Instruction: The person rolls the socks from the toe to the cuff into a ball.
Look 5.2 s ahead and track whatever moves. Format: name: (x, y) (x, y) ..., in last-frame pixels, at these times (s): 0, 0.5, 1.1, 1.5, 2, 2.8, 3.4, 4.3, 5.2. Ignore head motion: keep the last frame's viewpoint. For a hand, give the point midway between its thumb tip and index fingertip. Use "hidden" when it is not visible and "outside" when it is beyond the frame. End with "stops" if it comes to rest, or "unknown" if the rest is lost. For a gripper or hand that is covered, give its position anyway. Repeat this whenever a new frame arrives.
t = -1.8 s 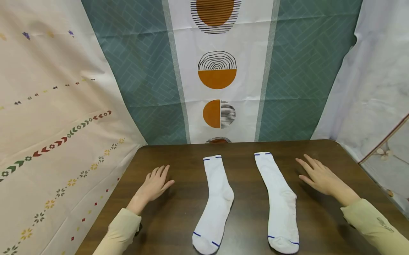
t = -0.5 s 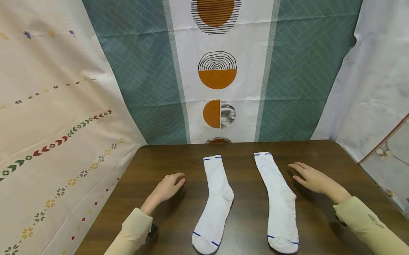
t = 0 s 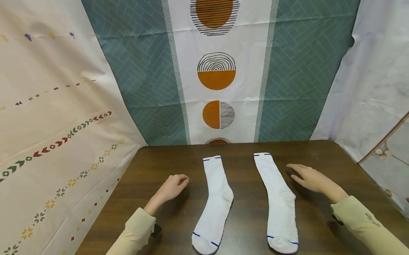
left hand: (187, 181) (195, 181) (203, 182) (211, 185) (224, 189) (241, 195) (250, 196) (263, 198) (269, 201)
right hand: (289, 172) (287, 174) (286, 174) (283, 172) (283, 173) (279, 172) stops

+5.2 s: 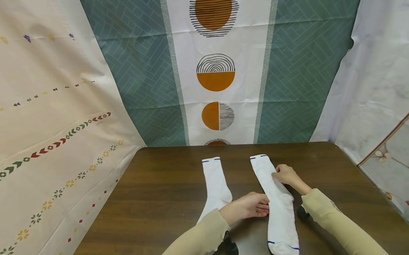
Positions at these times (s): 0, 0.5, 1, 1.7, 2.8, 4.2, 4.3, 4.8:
white sock with blue stripes: (280, 201) (279, 201) (280, 199) (278, 198) (270, 195) (263, 195) (262, 195) (258, 196)
left hand: (268, 203) (268, 202) (272, 205) (275, 215) (266, 218) (254, 221) (253, 222) (248, 222)
right hand: (275, 175) (270, 175) (271, 170) (267, 164) (271, 154) (264, 154) (263, 154) (259, 155)

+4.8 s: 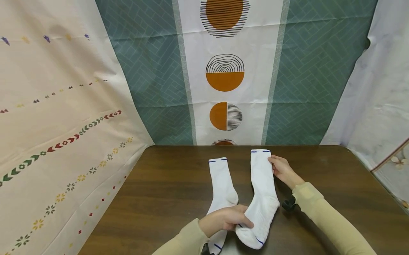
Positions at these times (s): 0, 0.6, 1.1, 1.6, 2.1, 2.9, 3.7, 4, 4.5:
white sock with blue stripes: (265, 198) (262, 198) (258, 198) (254, 199) (250, 200) (244, 199) (234, 200) (231, 199) (226, 197)
left hand: (255, 224) (251, 224) (248, 226) (243, 229) (240, 231) (231, 232) (220, 228) (214, 227) (209, 228)
right hand: (267, 157) (263, 157) (260, 158) (257, 158) (252, 158) (245, 157) (235, 157) (232, 157) (226, 158)

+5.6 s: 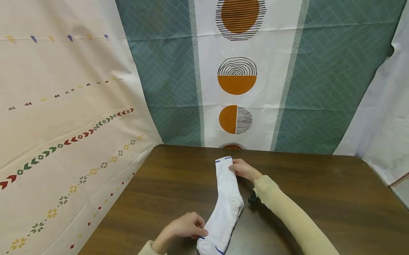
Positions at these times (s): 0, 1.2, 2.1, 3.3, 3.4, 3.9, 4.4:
left hand: (202, 236) (214, 239) (211, 253) (211, 244) (211, 243) (210, 239) (209, 241)
right hand: (227, 167) (219, 179) (220, 213) outside outside unknown

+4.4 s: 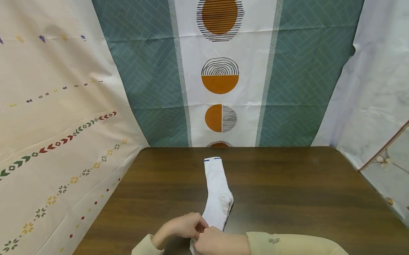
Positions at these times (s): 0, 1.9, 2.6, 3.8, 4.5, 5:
right hand: (202, 251) (210, 243) (205, 235) (206, 243) (212, 235) (211, 234)

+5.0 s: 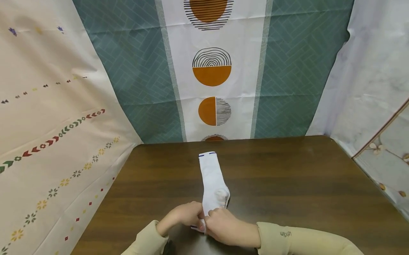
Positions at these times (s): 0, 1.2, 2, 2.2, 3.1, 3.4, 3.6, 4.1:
white sock with blue stripes: (215, 195) (213, 191) (214, 192) (214, 191) (214, 190) (213, 190) (213, 189) (209, 186)
left hand: (197, 227) (205, 225) (204, 218) (203, 217) (201, 212) (203, 212) (204, 208) (209, 213)
right hand: (207, 230) (212, 220) (211, 222) (210, 221) (209, 215) (211, 215) (212, 212) (211, 207)

